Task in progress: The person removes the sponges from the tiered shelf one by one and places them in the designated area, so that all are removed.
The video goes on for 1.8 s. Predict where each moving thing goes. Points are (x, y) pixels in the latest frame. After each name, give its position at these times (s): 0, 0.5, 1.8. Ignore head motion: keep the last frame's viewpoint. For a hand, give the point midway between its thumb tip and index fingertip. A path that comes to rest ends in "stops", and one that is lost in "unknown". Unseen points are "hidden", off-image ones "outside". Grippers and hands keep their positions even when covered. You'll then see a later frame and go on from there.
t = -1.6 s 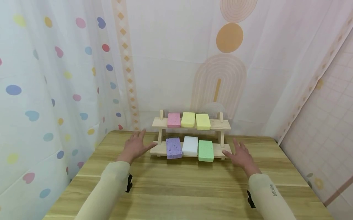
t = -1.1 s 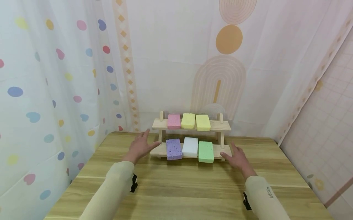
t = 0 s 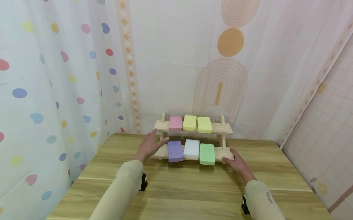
left hand: (154, 133) (156, 131) (167, 124)

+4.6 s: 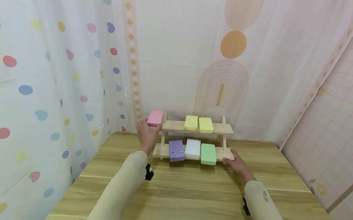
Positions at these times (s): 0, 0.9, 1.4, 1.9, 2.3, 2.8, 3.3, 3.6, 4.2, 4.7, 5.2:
pink sponge: (156, 118) (142, 128) (141, 136) (141, 141) (140, 145) (140, 148) (140, 149) stops
left hand: (148, 122) (134, 132) (133, 140) (133, 144) (132, 147) (131, 149) (130, 152) (130, 153) (130, 153) (131, 150) (135, 144)

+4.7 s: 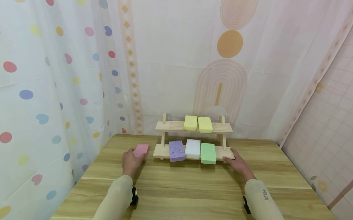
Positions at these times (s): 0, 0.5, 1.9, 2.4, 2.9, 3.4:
left hand: (132, 151) (135, 145) (157, 131) (167, 125) (174, 124) (180, 123)

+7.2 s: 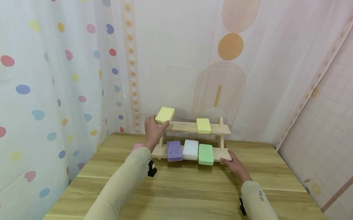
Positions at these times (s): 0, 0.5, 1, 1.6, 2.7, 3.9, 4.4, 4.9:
yellow sponge: (165, 116) (153, 114) (138, 118) (129, 126) (122, 139) (122, 147) (124, 149) (124, 152)
left hand: (156, 119) (144, 118) (130, 122) (121, 130) (114, 142) (113, 150) (113, 152) (112, 149)

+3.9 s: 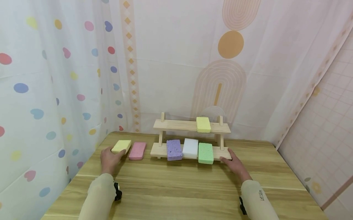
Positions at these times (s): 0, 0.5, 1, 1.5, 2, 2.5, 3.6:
left hand: (112, 149) (113, 151) (111, 148) (116, 140) (130, 133) (143, 128) (174, 123)

